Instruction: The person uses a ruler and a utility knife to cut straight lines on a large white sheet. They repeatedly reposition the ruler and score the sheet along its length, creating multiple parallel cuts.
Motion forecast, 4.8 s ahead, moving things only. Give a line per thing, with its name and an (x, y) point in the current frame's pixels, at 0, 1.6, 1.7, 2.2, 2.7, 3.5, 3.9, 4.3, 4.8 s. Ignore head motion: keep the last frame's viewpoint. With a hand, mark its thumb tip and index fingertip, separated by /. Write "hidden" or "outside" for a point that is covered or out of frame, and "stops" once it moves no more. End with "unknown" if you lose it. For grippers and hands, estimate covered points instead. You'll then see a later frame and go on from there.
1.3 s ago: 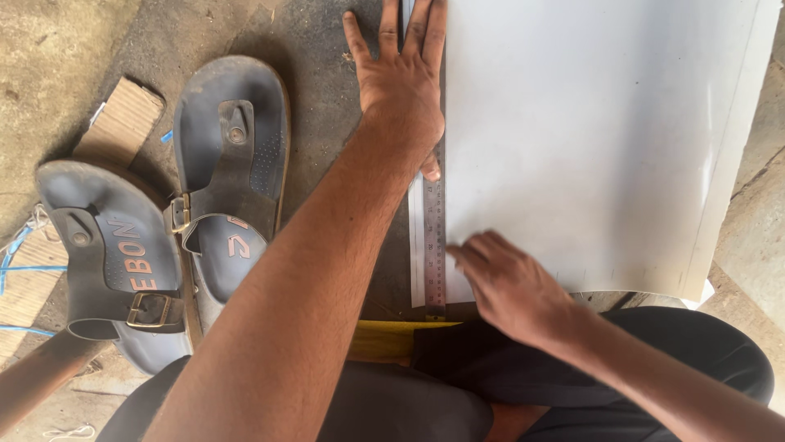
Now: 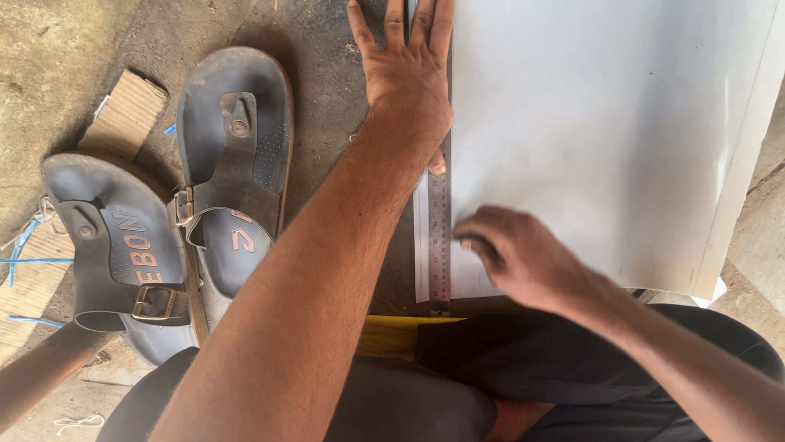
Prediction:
steel ruler: (439, 166) (442, 103) (443, 115) (424, 149) (414, 157) (433, 151) (467, 146) (471, 115) (471, 141)
thin metal scoring knife: (461, 237) hidden (472, 68) (536, 229) (555, 196) (562, 189) (561, 186) (561, 175) (539, 205)
left hand: (431, 170)/outside (434, 168)/outside (431, 168)/outside (418, 167)/outside (396, 186)/(400, 83) (432, 167)/(444, 74) (466, 167)/(482, 64) (469, 160)/(474, 47) (466, 160)/(475, 46)

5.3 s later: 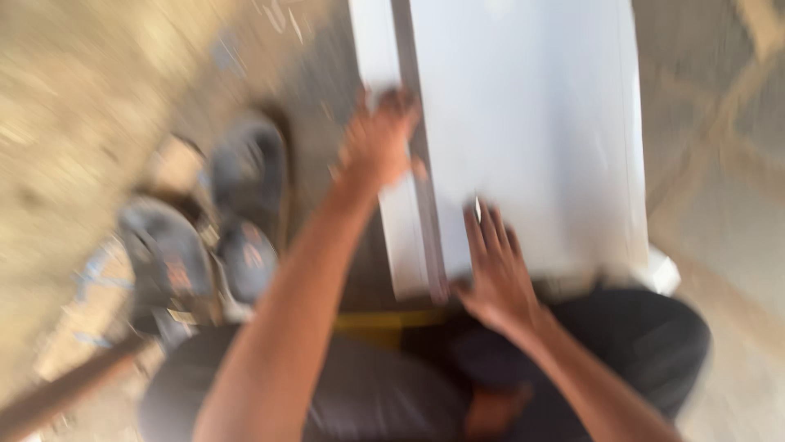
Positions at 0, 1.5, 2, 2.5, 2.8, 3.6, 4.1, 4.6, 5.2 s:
steel ruler: (418, 141) (426, 192) (430, 226) (421, 153) (414, 126) (415, 125) (421, 177) (423, 197) (420, 164)

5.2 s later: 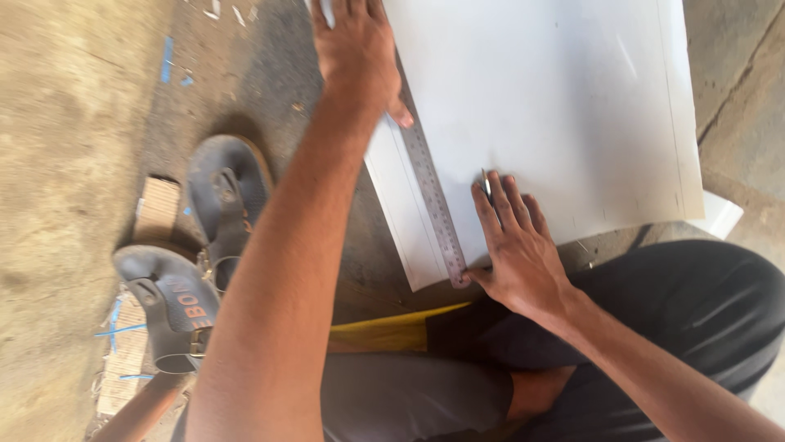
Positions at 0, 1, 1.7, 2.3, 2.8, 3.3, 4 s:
steel ruler: (416, 141) (409, 112) (407, 103) (408, 108) (410, 111) (408, 103) (405, 102)
thin metal scoring knife: (487, 184) (495, 161) hidden hidden hidden hidden (402, 24)
left hand: (403, 123)/outside (407, 121)/outside (396, 90)/outside (396, 75)/outside (391, 74)/outside (401, 107)/outside (403, 127)/outside
right hand: (466, 278)/(478, 183) (467, 246)/(487, 159) unknown

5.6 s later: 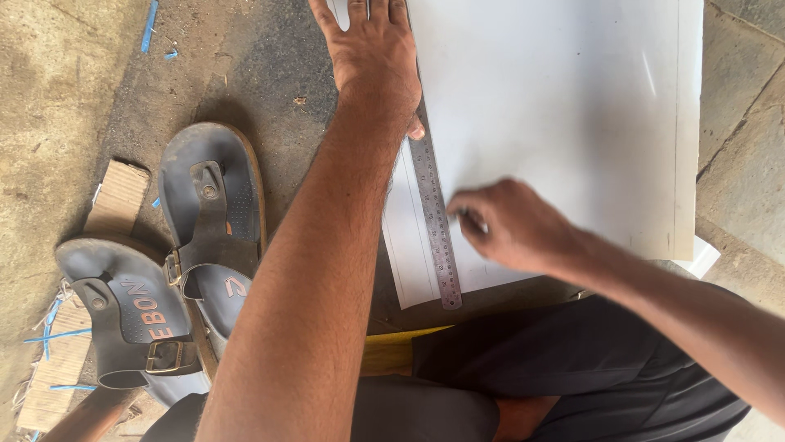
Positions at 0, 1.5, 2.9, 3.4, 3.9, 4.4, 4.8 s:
steel ruler: (421, 147) (397, 68) (513, 220) (513, 220) (500, 177) (480, 217) (476, 204)
large white sheet: (534, 129) (534, 129) (528, 122) (525, 83) (500, 82) (512, 160) (512, 160)
thin metal scoring knife: (456, 215) hidden (525, 129) (526, 124) (496, 127) (461, 152) (457, 154)
left hand: (409, 137)/outside (411, 138)/outside (356, 125)/(353, 80) (358, 126)/(349, 76) (360, 118)/(344, 71) (388, 138)/(375, 76) (434, 143)/(418, 62)
right hand: (466, 220)/(450, 219) outside (502, 200)/(515, 140) (500, 199)/(515, 137) (475, 204)/(484, 139) (460, 210)/(451, 159) (456, 215)/(447, 167)

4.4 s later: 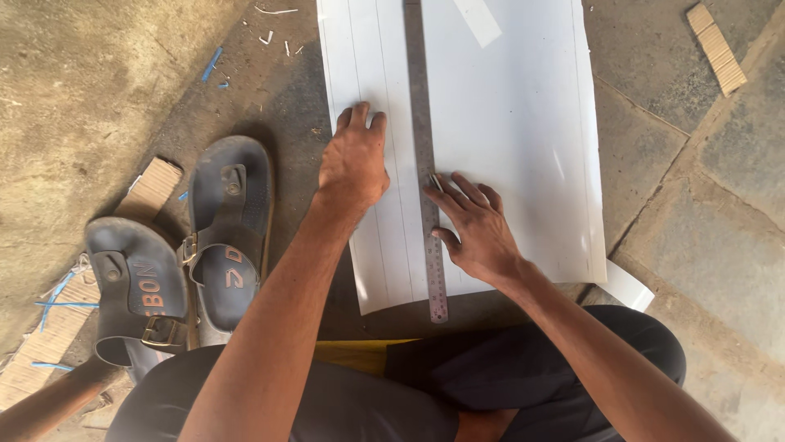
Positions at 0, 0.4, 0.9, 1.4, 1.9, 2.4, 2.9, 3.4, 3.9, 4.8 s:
steel ruler: (424, 153) (427, 161) (418, 188) (428, 195) (429, 197) (432, 194) (433, 200) (436, 202) (436, 195) (429, 128)
thin metal scoring knife: (438, 184) (435, 185) (450, 169) (447, 172) (457, 195) (453, 193) (454, 187) stops
left hand: (380, 168)/(375, 120) (417, 176)/(409, 113) (410, 189)/(397, 110) stops
right hand: (434, 232)/(429, 188) (431, 236)/(426, 195) (427, 240)/(442, 180) (423, 244)/(440, 183) (434, 275)/(448, 205) (430, 272)/(444, 204) (428, 267)/(445, 199) (430, 267)/(445, 201) (429, 266)/(445, 200) (428, 263)/(441, 196)

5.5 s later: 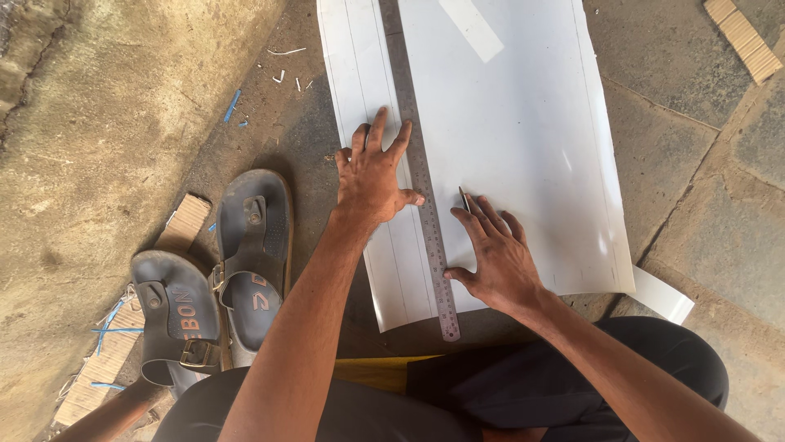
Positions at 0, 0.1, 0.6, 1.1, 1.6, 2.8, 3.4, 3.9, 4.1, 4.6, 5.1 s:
steel ruler: (417, 160) (417, 161) (418, 161) (419, 160) (418, 159) (423, 190) (423, 190) (422, 187) (420, 170) (420, 169) (429, 210)

